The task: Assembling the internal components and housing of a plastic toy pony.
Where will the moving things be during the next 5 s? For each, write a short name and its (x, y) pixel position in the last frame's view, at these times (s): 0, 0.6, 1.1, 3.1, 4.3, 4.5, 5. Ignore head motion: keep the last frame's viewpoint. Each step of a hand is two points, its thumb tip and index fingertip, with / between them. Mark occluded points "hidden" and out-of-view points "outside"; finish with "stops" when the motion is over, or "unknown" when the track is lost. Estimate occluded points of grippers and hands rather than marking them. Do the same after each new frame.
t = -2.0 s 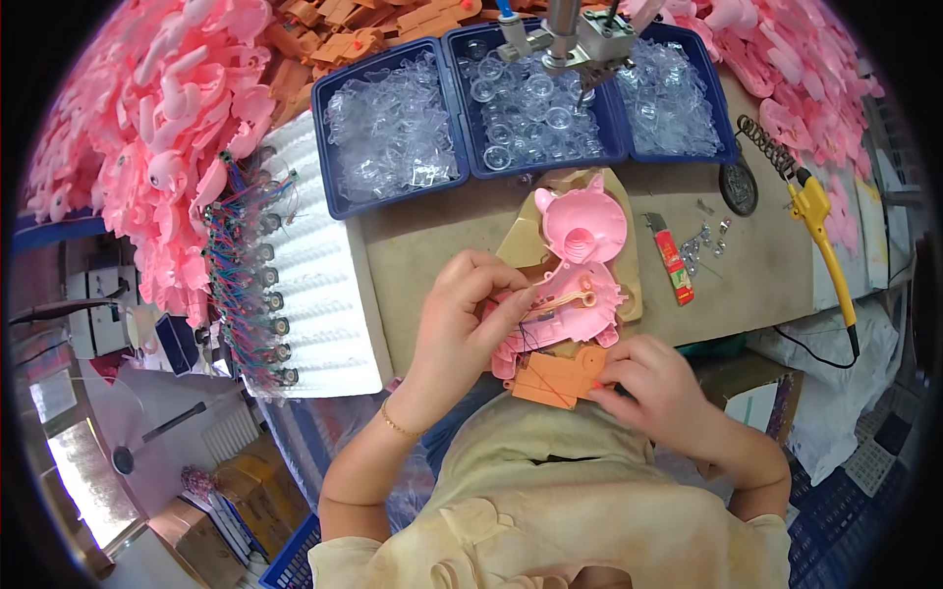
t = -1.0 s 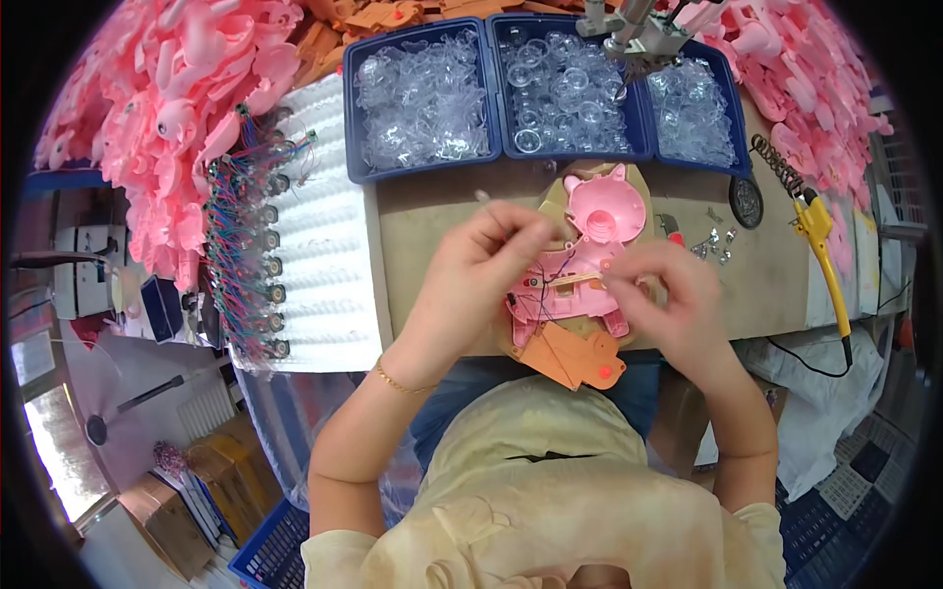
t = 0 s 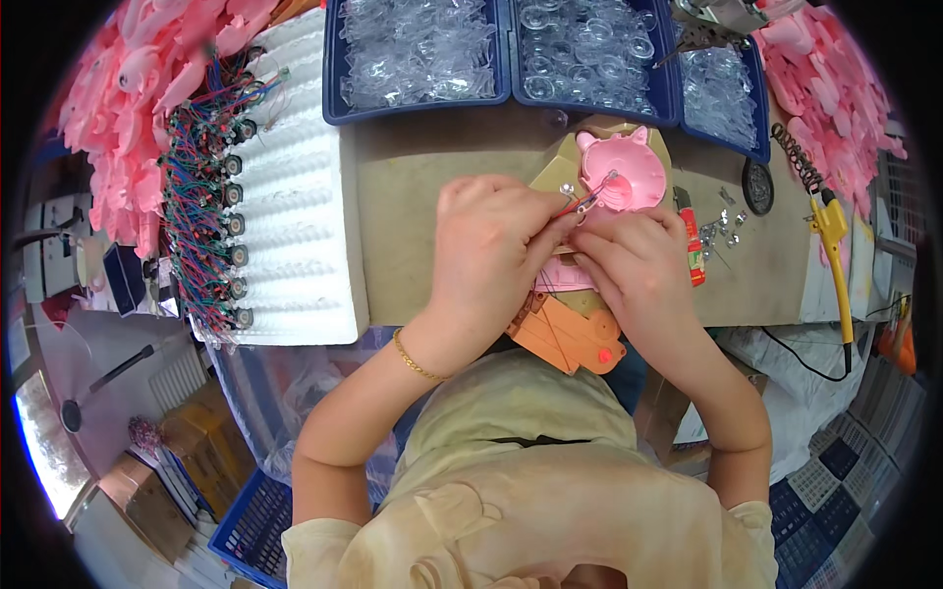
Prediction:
orange plastic gearbox: (567, 334) (567, 334) (567, 334) (585, 258) stops
wire harness with speaker and LEDs: (575, 208) (579, 216) (531, 262) (538, 168) (566, 193) (570, 199) (586, 219)
left hand: (565, 222)/(562, 209) (558, 230)/(567, 213) (542, 223)/(533, 211) (559, 265)/(569, 229) (555, 234)/(543, 217) (548, 234)/(543, 214) (547, 234)/(542, 219)
right hand: (582, 257)/(583, 242) (589, 250)/(584, 235) (589, 310)/(595, 274) (615, 292)/(622, 242) (605, 189)/(589, 155) (600, 178)/(592, 160) (626, 193)/(626, 201)

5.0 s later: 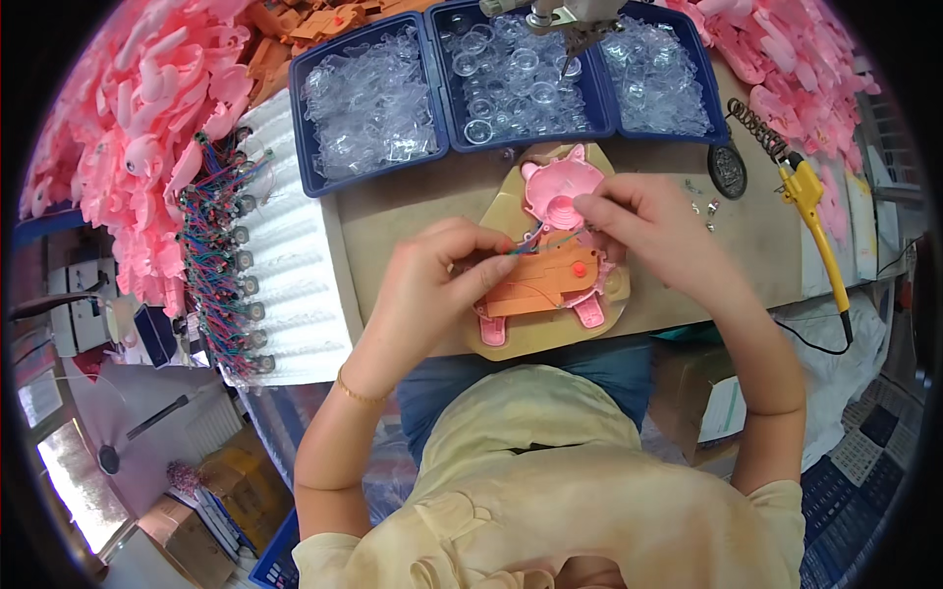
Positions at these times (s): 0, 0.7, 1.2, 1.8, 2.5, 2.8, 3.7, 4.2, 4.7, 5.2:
wire harness with speaker and LEDs: (542, 243) (541, 236) (541, 233) (553, 250) (569, 295) (561, 260) (549, 265) (550, 249) (530, 267) (531, 271)
left hand: (507, 264)/(503, 250) (508, 272)/(512, 253) (506, 260)/(509, 247) (515, 304)/(528, 272) (562, 321)/(567, 280) (569, 324)/(574, 297) (529, 326)/(539, 287) (569, 317)/(571, 298) (530, 324)/(543, 290) (533, 336)/(567, 302)
right hand: (575, 211)/(582, 218) (574, 212)/(570, 192) (577, 213)/(575, 201) (571, 329)/(554, 308) (615, 334)/(601, 322) (619, 294)/(619, 292) (623, 297)/(630, 296) (611, 299)/(620, 299) (620, 316)/(628, 304) (605, 273)/(607, 257)

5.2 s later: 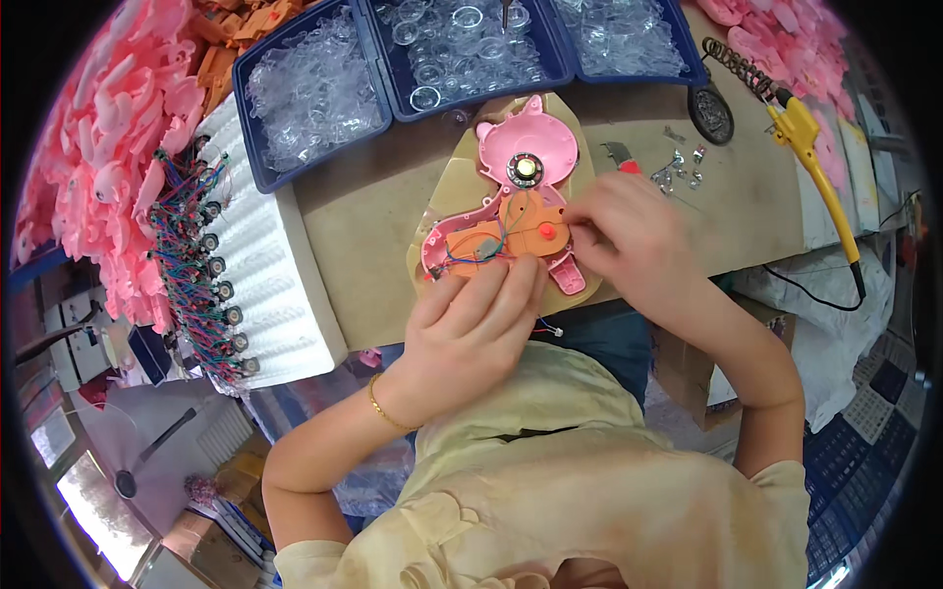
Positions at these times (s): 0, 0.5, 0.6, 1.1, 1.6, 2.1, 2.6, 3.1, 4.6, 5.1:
wire harness with speaker and LEDs: (501, 239) (502, 239) (504, 241) (501, 242) (495, 240) (503, 206) (513, 211) hidden (500, 239) (500, 239)
pink pony shell half: hidden hidden hidden hidden hidden hidden hidden hidden (193, 277) (362, 248)
clear round plastic piece: hidden hidden hidden hidden hidden hidden hidden hidden (634, 252) (593, 238)
left hand: (512, 308)/(544, 268) (520, 318)/(533, 272) (520, 317)/(534, 272) (521, 315)/(549, 272) (526, 321)/(545, 277) (532, 305)/(544, 270) (535, 307)/(552, 269) (545, 330)/(575, 269) (176, 324)/(146, 285) (302, 304)/(357, 253)
right hand: (583, 233)/(583, 216) (593, 241)/(589, 227) (594, 242)/(592, 228) (597, 243)/(595, 228) (574, 224)/(557, 195) (584, 198)/(544, 166) (542, 178)/(542, 160) (428, 49)/(413, 39) (621, 269)/(619, 226) (599, 261)/(608, 218)

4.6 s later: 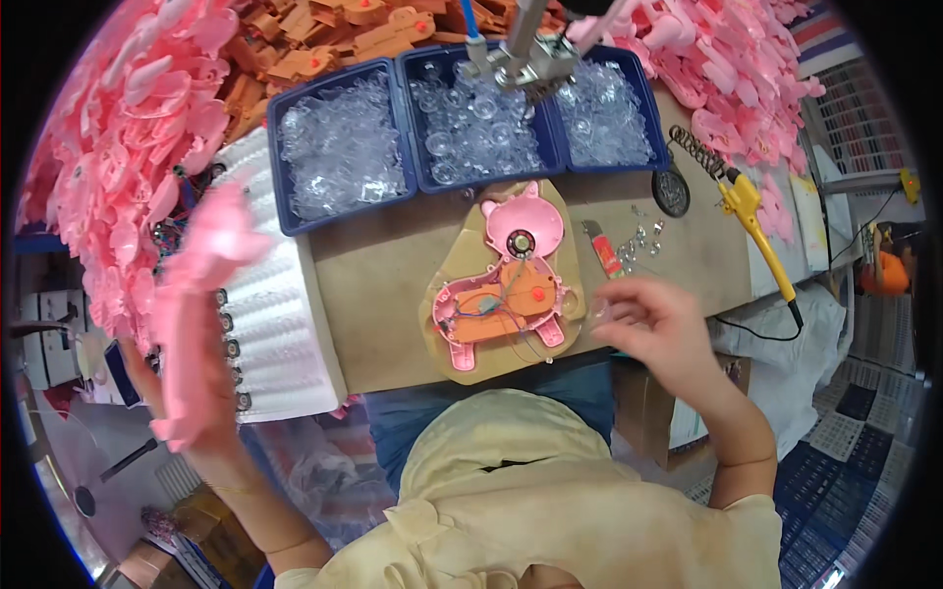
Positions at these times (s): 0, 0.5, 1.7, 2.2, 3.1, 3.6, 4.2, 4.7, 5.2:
wire harness with speaker and LEDs: (501, 299) (501, 299) (497, 296) hidden hidden hidden (455, 319) (460, 318) (447, 329)
pink pony shell half: (199, 309) (380, 302) (432, 278) (476, 275) (478, 284) (509, 295) (525, 276) (510, 279) (493, 295)
clear round plastic piece: (604, 309) (567, 299) hidden hidden hidden hidden hidden hidden hidden
left hand: (179, 353)/(146, 307) (326, 348)/(372, 306) (437, 319)/(423, 288) (484, 331)/(465, 311) (480, 343)/(469, 310) (499, 339)/(520, 302) (491, 371)/(509, 324) (484, 371)/(512, 330) (483, 370)/(494, 346)
right hand: (593, 324)/(591, 288) (571, 319)/(580, 282) (533, 315)/(525, 310) (506, 327)/(505, 309) (516, 319)/(522, 307) (539, 328)/(504, 282) (534, 300)/(531, 280) (500, 308)/(527, 282) (510, 321)/(518, 281)

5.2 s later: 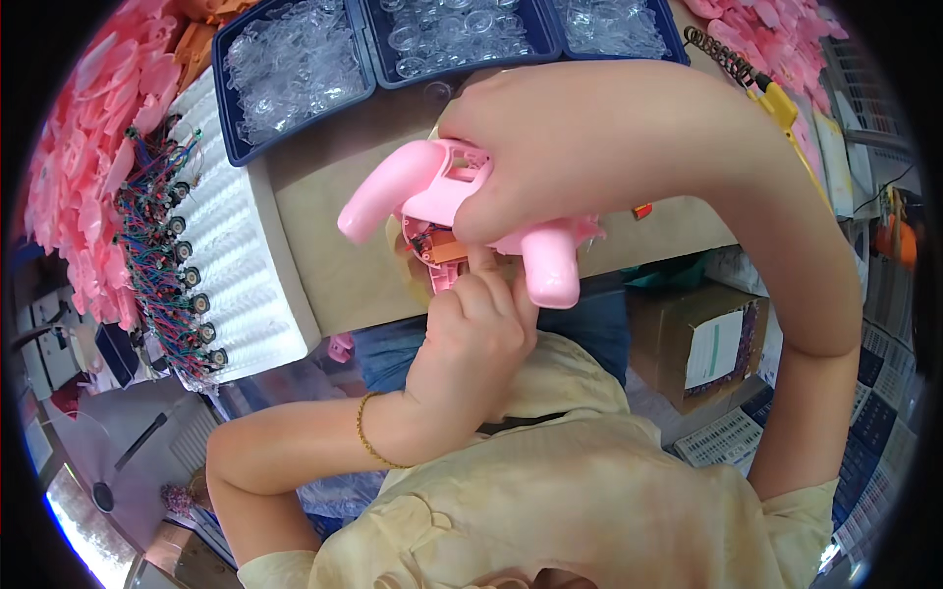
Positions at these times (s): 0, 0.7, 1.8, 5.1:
pink pony shell half: (479, 199) (520, 198) (516, 186) (533, 177)
left hand: (476, 297)/(489, 267) (504, 318)/(526, 285) (434, 265)/(420, 216) (552, 211)/(528, 129)
right hand: (499, 228)/(512, 183) (546, 244)/(462, 179) (554, 240)/(470, 173) unknown

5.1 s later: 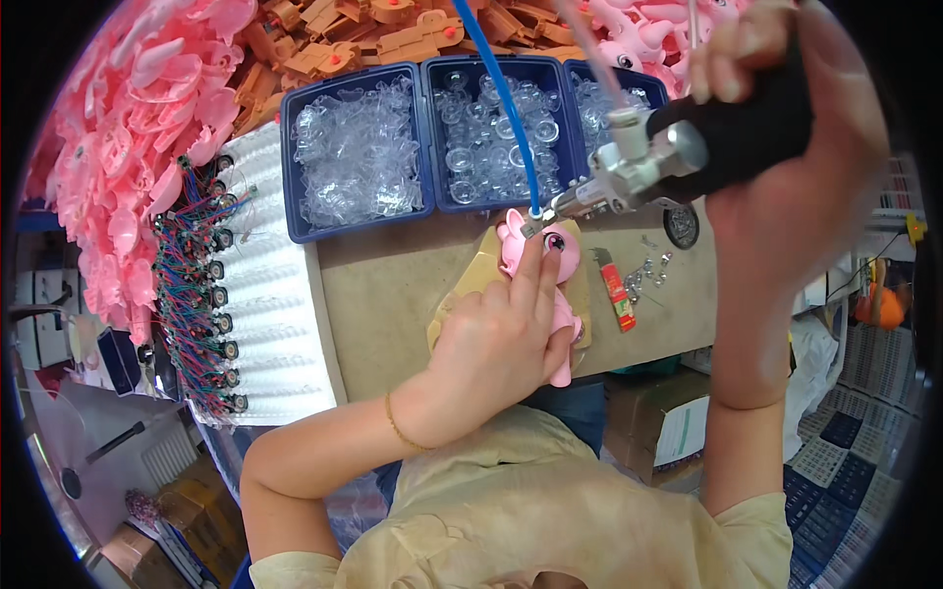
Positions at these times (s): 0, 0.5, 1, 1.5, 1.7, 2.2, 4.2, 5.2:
pneumatic screwdriver with black grip: (685, 150) (768, 248) (797, 215) (739, 227) (714, 234) (769, 417) (587, 281) hidden
left hand: (553, 329)/(544, 261) (537, 317)/(535, 256) (524, 314)/(537, 250) (526, 313)/(534, 250) (525, 312)/(536, 250) (524, 312)/(541, 252) (335, 130)/(345, 120) (496, 435)/(503, 411)

